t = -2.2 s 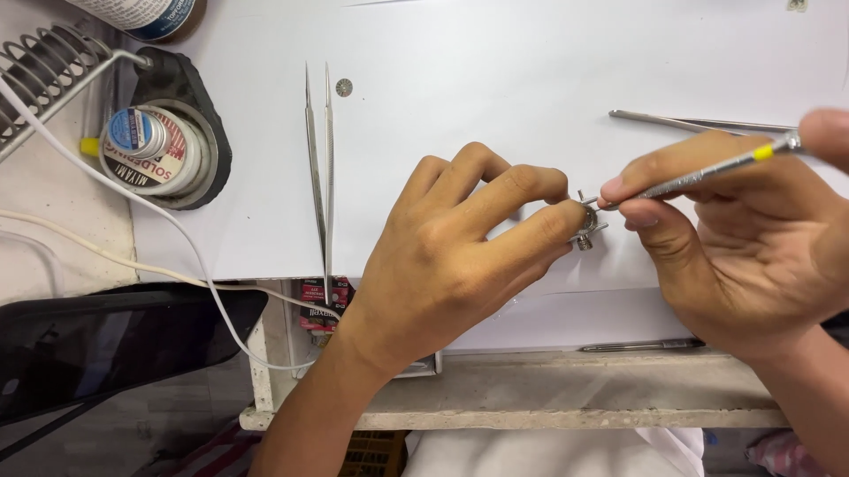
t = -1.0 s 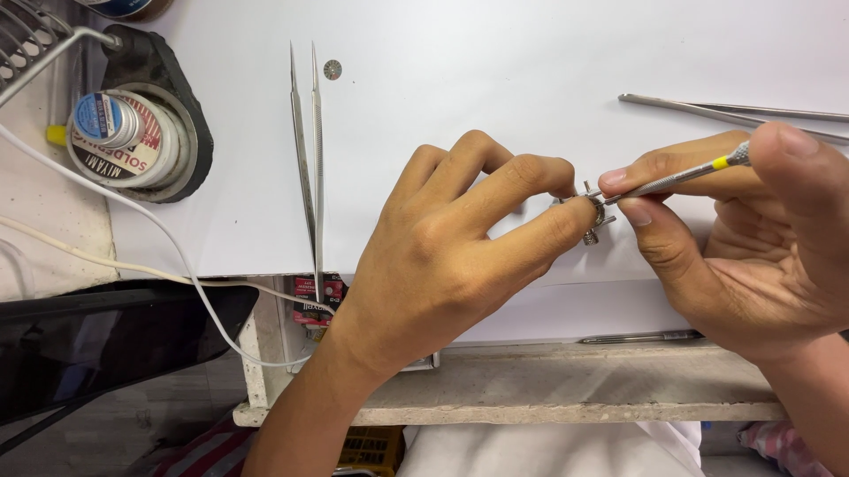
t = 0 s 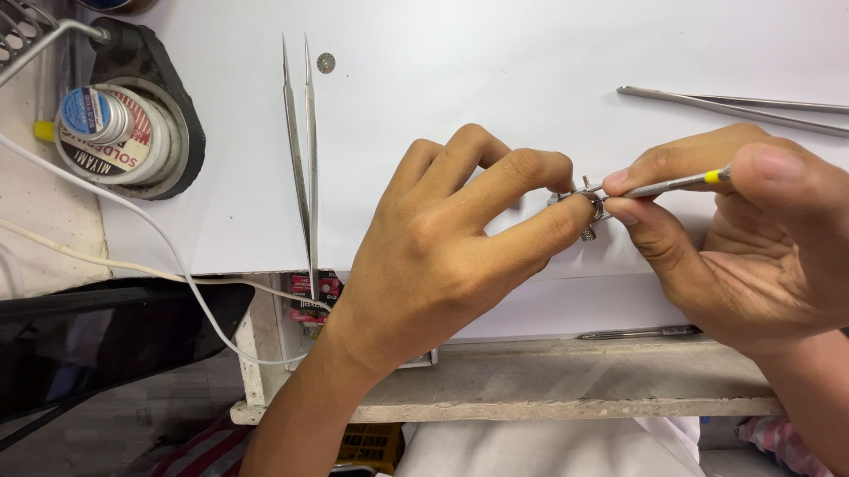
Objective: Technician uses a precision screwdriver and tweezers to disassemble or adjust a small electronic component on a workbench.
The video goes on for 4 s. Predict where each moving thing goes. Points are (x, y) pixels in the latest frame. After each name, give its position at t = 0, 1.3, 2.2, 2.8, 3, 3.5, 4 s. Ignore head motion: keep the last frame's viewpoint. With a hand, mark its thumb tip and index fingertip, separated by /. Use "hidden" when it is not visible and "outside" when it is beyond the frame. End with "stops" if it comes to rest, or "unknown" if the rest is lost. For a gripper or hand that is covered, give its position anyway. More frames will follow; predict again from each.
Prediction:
precision screwdriver with yellow band: (670, 186) (673, 182) (677, 183) (668, 187) (666, 198) (661, 201) (657, 205)
right hand: (616, 202)/(755, 166) (632, 191)/(764, 150) (629, 194)/(772, 149) (629, 200)/(752, 171) (615, 202)/(744, 191) (648, 223)/(743, 194) (634, 205)/(730, 200)

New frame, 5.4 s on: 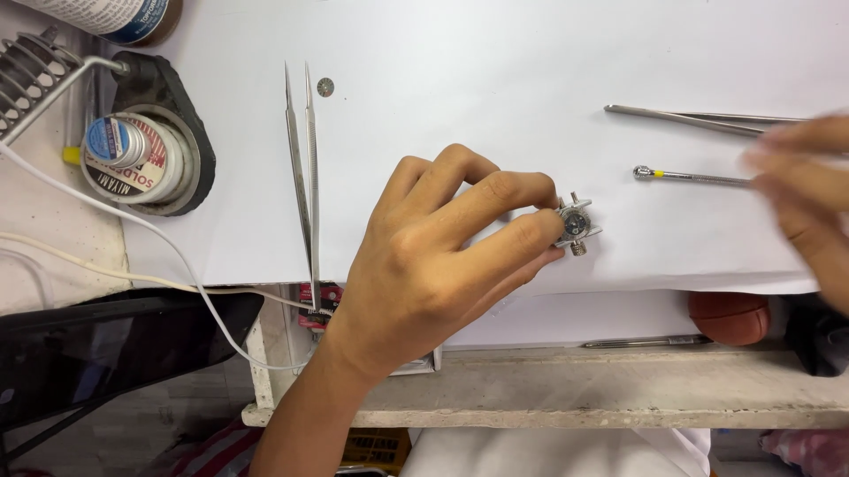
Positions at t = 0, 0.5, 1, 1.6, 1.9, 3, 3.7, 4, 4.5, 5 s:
steel tweezers: (716, 121) hidden hidden (769, 217) (763, 220) (764, 224) (821, 59) (666, 25) (501, 29) (499, 38)
metal holder with watch movement: (573, 224) (561, 228) (573, 223) (575, 226) (574, 228) (576, 230) (578, 233) (578, 236) (578, 238) (578, 244)
left hand: (560, 215)/(539, 231) (560, 215)/(535, 226) (569, 221)/(545, 224) (569, 220)/(547, 222) (562, 214)/(543, 228) (564, 215)/(548, 233) (553, 213)/(548, 242) (536, 209)/(545, 241) (540, 217)/(540, 254) (532, 217)/(538, 259)

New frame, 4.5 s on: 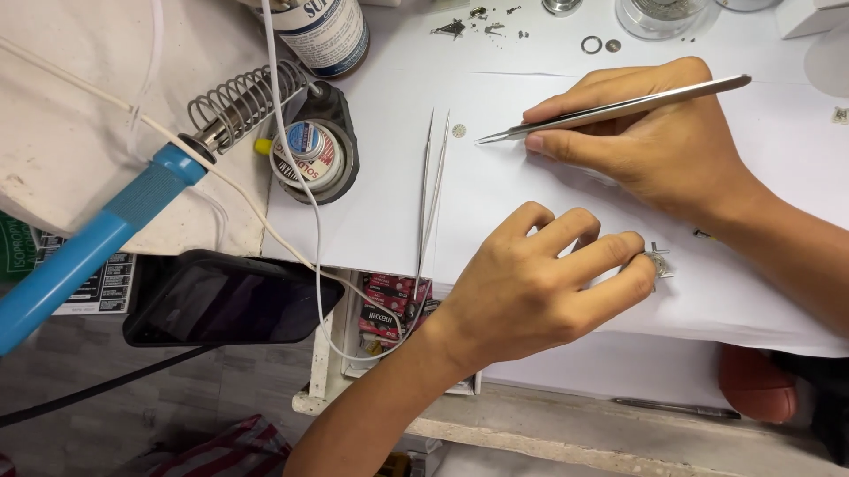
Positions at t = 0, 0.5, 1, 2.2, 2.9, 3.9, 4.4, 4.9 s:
steel tweezers: (617, 109) (613, 115) (611, 114) (723, 148) (829, 342) (796, 344) (796, 337) (792, 336)
left hand: (628, 243)/(623, 272) (623, 242)/(621, 276) (629, 244)/(625, 275) (627, 249)/(624, 271) (644, 268)/(616, 273) (635, 264)/(608, 272) stops
right hand: (527, 143)/(528, 120) (526, 144)/(527, 123) (526, 139)/(528, 118) (606, 162)/(614, 140) (756, 369)/(733, 317) (740, 358)/(724, 320) (740, 344)/(733, 322) (740, 344)/(733, 323)

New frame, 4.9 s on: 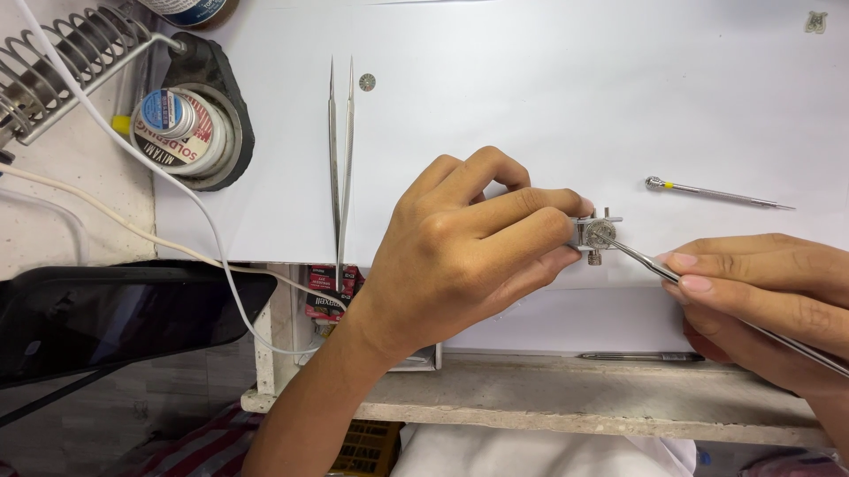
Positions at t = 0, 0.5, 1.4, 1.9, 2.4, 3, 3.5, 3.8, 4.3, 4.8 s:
precision screwdriver with yellow band: (719, 195) (719, 195) (719, 195) (719, 195) (719, 195) (713, 188) (708, 192) (686, 192) (684, 187) (676, 189)
steel tweezers: (740, 318) (742, 315) (740, 317) hidden hidden (773, 141) stops
left hand: (573, 225)/(540, 242) (574, 224)/(541, 241) (574, 223)/(540, 242) (575, 226)/(541, 242) (584, 236)/(557, 247) (595, 246)/(572, 230) (605, 231)/(570, 230) (602, 226)/(567, 227) (600, 221)/(566, 229) (595, 218)/(568, 228)

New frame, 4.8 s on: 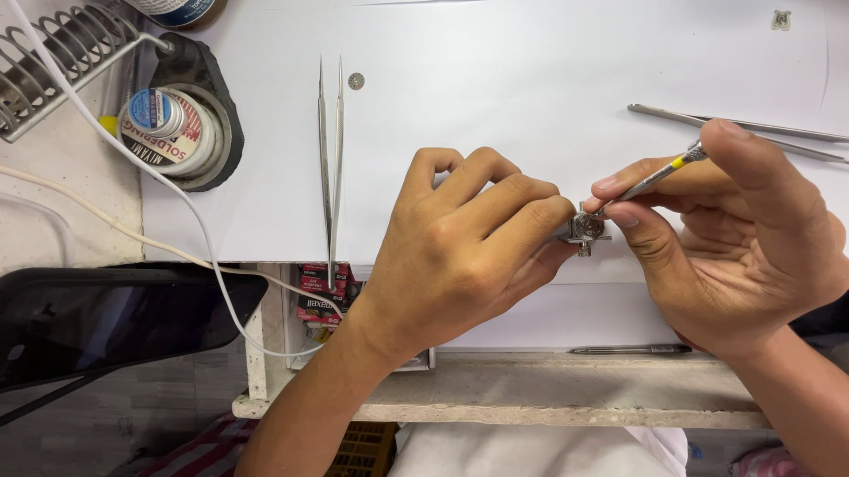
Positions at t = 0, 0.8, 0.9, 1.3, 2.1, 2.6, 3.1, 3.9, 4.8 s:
right hand: (618, 198)/(715, 124) (615, 203)/(724, 126) (614, 202)/(719, 126) (622, 199)/(738, 115) (622, 199)/(736, 115) (624, 199)/(734, 124) (624, 202)/(735, 131) (621, 202)/(733, 136) (629, 201)/(748, 121)

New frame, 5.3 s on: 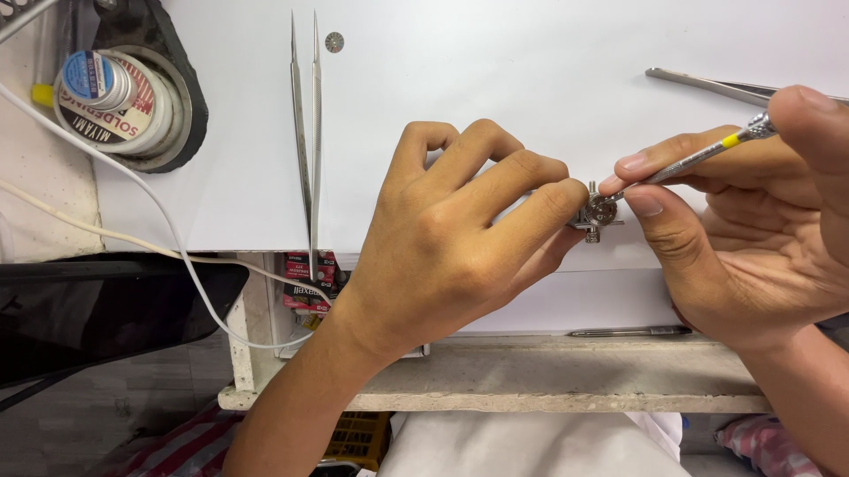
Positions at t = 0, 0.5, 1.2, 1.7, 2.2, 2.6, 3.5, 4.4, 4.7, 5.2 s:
precision screwdriver with yellow band: (692, 159) (692, 154) (725, 153) (722, 200) (707, 195) (706, 194) (708, 185) (715, 164) (722, 163) (711, 167)
left hand: (582, 187)/(563, 199) (577, 179)/(588, 197) (581, 187)/(569, 197) (581, 192)/(569, 187) (584, 192)/(571, 187) (582, 194)/(568, 189) (582, 193)/(571, 189) (579, 181)/(561, 198) (576, 182)/(560, 197) (581, 184)/(567, 191)
right hand: (638, 183)/(791, 93) (638, 181)/(795, 79) (659, 172)/(710, 168) (670, 193)/(756, 167) (656, 192)/(818, 149) (652, 191)/(824, 151) (652, 183)/(819, 139) (663, 172)/(781, 104) (664, 171)/(815, 95) (656, 176)/(762, 107)

